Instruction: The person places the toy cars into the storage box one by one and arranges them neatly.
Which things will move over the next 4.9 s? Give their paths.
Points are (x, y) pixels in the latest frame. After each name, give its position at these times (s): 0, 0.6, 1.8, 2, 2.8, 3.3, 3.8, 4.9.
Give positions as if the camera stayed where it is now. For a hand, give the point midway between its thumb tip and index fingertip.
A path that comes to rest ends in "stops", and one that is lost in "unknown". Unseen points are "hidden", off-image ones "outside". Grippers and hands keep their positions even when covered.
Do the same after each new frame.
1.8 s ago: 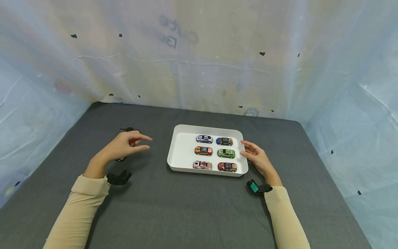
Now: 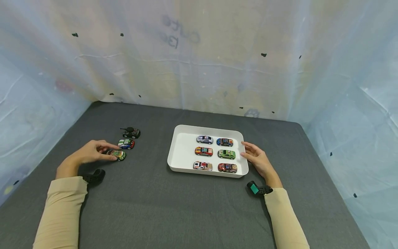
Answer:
green and yellow toy car: (116, 155) (116, 155) (126, 152) (129, 152) (143, 153) (150, 152) (159, 153) (180, 155)
left hand: (114, 154) (113, 155) (124, 152) (127, 153) (140, 154) (148, 154) (157, 155) (179, 156)

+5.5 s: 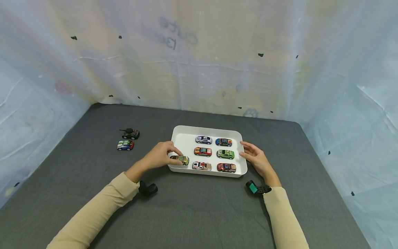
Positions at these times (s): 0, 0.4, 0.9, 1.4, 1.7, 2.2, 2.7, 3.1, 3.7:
left hand: (180, 161) (179, 163) (180, 164) (179, 164) (179, 164) (178, 159) (168, 149) (158, 142) (143, 139)

